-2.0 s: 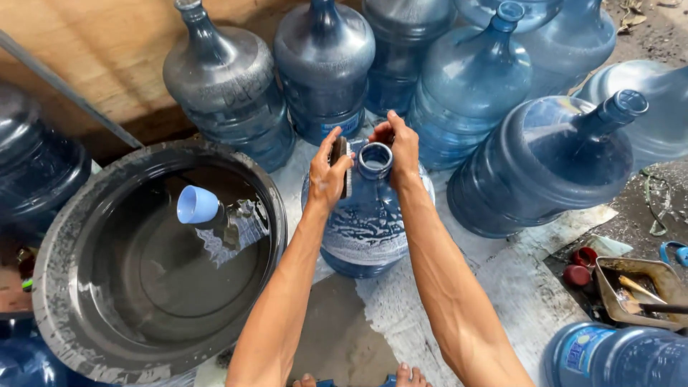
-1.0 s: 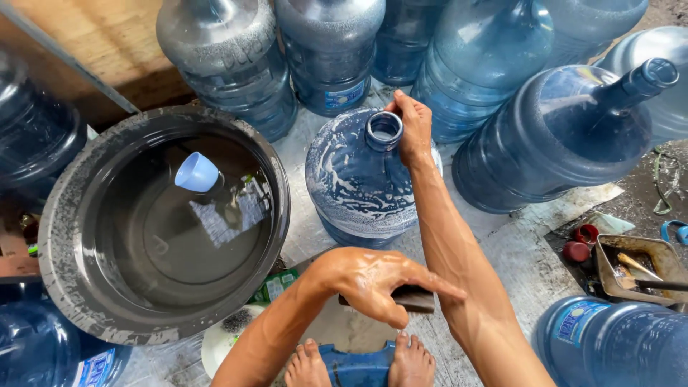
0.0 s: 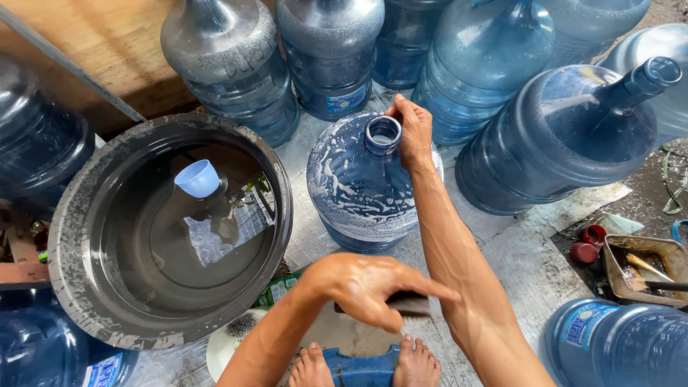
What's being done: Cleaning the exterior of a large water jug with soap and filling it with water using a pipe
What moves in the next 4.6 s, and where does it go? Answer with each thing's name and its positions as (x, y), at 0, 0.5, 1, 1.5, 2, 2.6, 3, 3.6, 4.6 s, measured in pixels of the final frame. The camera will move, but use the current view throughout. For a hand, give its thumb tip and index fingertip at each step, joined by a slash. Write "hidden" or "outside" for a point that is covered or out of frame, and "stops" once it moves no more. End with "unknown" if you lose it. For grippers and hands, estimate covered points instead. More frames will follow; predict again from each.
soapy blue water jug: (372, 183) (382, 180) (382, 180) (382, 180) (381, 181) (414, 187) (415, 185) (395, 165) (375, 195)
dark hand scrub brush: (402, 305) (324, 224) (328, 225) (337, 161) (347, 126) (353, 206) (353, 198) (364, 209) (315, 203)
left hand: (393, 321)/(458, 296) (333, 226)/(354, 178) (338, 219)/(354, 173) (351, 166)/(334, 144) (359, 144)/(346, 109) (364, 198)/(349, 180) (361, 198)/(346, 179) (356, 204)/(332, 190) (319, 199)/(307, 177)
right hand: (398, 96)/(388, 117) (422, 330)/(424, 326) (410, 353)/(413, 340) (382, 246)/(396, 219) (404, 158)/(410, 146) (488, 163)/(493, 144) (493, 161)/(495, 142) (434, 114)/(438, 102) (375, 160)/(409, 135)

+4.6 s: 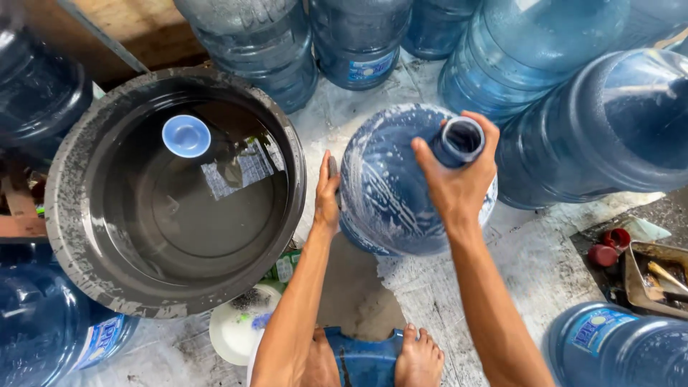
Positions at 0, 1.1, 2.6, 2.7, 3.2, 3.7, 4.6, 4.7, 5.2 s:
soapy blue water jug: (414, 181) (425, 168) (430, 186) (426, 183) (420, 161) (423, 176) (429, 189) stops
dark hand scrub brush: (334, 177) (391, 204) (359, 149) (354, 165) (386, 226) (378, 189) (247, 316) (250, 305) (289, 284)
left hand: (340, 174)/(327, 148) (396, 195)/(373, 164) (362, 146)/(356, 128) (356, 161)/(346, 137) (392, 230)/(369, 201) (387, 185)/(369, 154) (254, 319)/(255, 305) (259, 313)/(254, 304) (292, 298)/(292, 277)
right hand: (416, 139)/(462, 113) (513, 109)/(521, 105) (514, 121)/(524, 111) (504, 107)/(526, 107) (507, 88)/(539, 93) (496, 101)/(511, 94) (544, 150)/(548, 126) (546, 150)/(554, 128) (550, 132)/(550, 137)

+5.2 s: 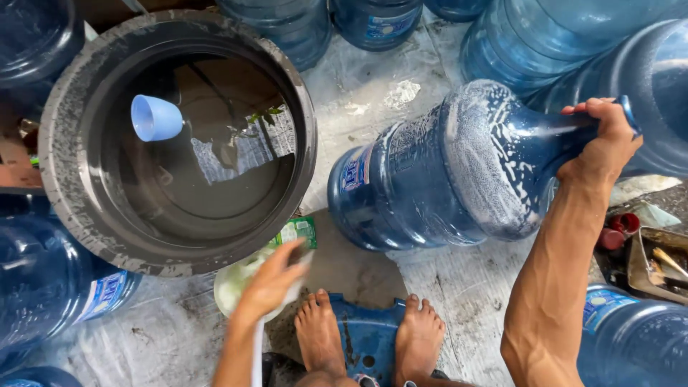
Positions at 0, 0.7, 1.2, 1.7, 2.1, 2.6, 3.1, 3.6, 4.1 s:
soapy blue water jug: (451, 169) (461, 167) (456, 170) (455, 169) (452, 166) (445, 157) (454, 172) (452, 172) (416, 163)
dark hand scrub brush: (298, 256) (424, 120) (413, 153) (364, 201) (368, 213) (378, 211) (384, 200) (377, 190) (375, 193)
left hand: (301, 270)/(301, 249) (426, 145)/(416, 114) (418, 148)/(407, 114) (369, 196)/(353, 175) (373, 210)/(359, 185) (386, 210)/(364, 182) (395, 195)/(378, 166) (393, 204)/(386, 164) (386, 199)/(379, 169)
right hand: (593, 109)/(592, 114) (590, 124)/(594, 111) (567, 99)/(571, 85) (598, 117)/(596, 104) (566, 88)/(587, 77) (569, 82)/(592, 87) (566, 105)/(575, 94) (557, 86)/(562, 81) (460, 102)/(470, 89)

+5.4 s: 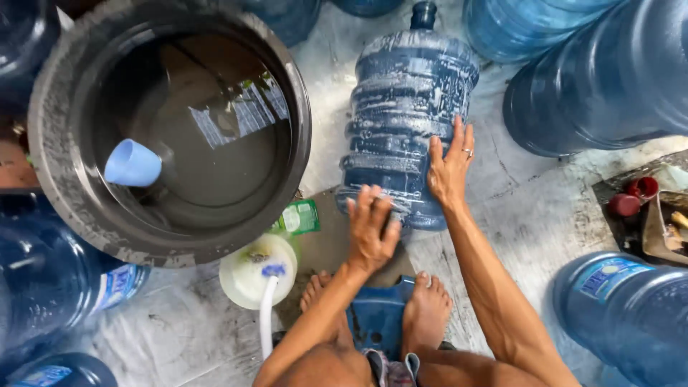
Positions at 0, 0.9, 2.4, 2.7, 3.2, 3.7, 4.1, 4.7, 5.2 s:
soapy blue water jug: (409, 129) (433, 134) (397, 150) (393, 152) (391, 157) (407, 159) (399, 166) (402, 172) (424, 175)
dark hand scrub brush: (381, 213) (345, 194) hidden hidden hidden (340, 156) (342, 165) (347, 142) (353, 200)
left hand: (388, 225)/(379, 202) (361, 192)/(348, 167) (404, 156)/(394, 129) (406, 155)/(399, 122) (397, 156)/(398, 121) (343, 153)/(339, 143) (350, 162)/(333, 140) (349, 131)/(346, 123) (357, 198)/(351, 181)
right hand: (432, 151)/(457, 133) (416, 175)/(464, 150) (399, 193)/(451, 153) (376, 195)/(437, 151) (383, 203)/(441, 156) (433, 199)/(472, 165) (435, 171)/(459, 151) (420, 183)/(469, 146) (496, 188)/(464, 195)

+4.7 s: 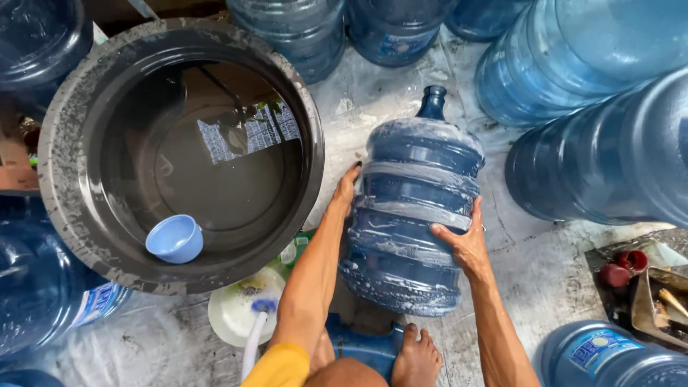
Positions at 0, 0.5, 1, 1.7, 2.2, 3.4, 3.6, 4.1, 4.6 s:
soapy blue water jug: (412, 212) (431, 214) (465, 187) (473, 161) (492, 133) (444, 131) (459, 137) (458, 120) (478, 123)
dark hand scrub brush: (358, 172) (358, 232) (332, 215) (597, 132) (540, 172) (559, 1) (549, 54) (523, 191) (398, 91)
left hand: (362, 162)/(358, 153) (363, 231)/(358, 212) (336, 225)/(319, 177) (587, 149)/(621, 88) (524, 185)/(551, 128) (551, 41)/outside (583, 87)/(612, 57) (509, 202)/(530, 145) (427, 118)/(410, 21)
right hand: (429, 226)/(481, 194) (501, 236)/(468, 237) (598, 239)/(540, 203) (562, 198)/(610, 156) (597, 158)/(632, 119) (529, 146)/(585, 103) (547, 150)/(583, 117) (544, 130)/(594, 94) (552, 133)/(607, 106)

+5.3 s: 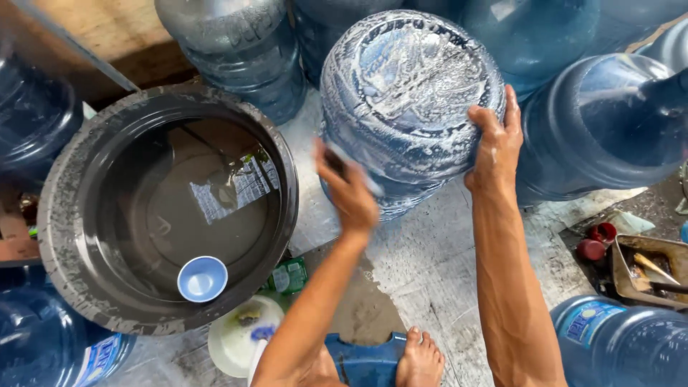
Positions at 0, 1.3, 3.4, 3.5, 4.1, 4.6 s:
soapy blue water jug: (409, 113) (424, 216) (429, 233) (408, 235) (384, 211) (388, 208)
dark hand scrub brush: (346, 169) (321, 177) (274, 299) (250, 309) (273, 285) hidden
left hand: (354, 156)/(317, 134) (336, 176)/(327, 153) (287, 292)/(276, 272) (264, 312)/(254, 296) (284, 295)/(275, 268) (385, 158)/(374, 150)
right hand: (478, 102)/(509, 74) (530, 252)/(520, 237) (524, 220)/(518, 211) (504, 233)/(503, 236) (406, 199)/(414, 179) (395, 203)/(396, 182)

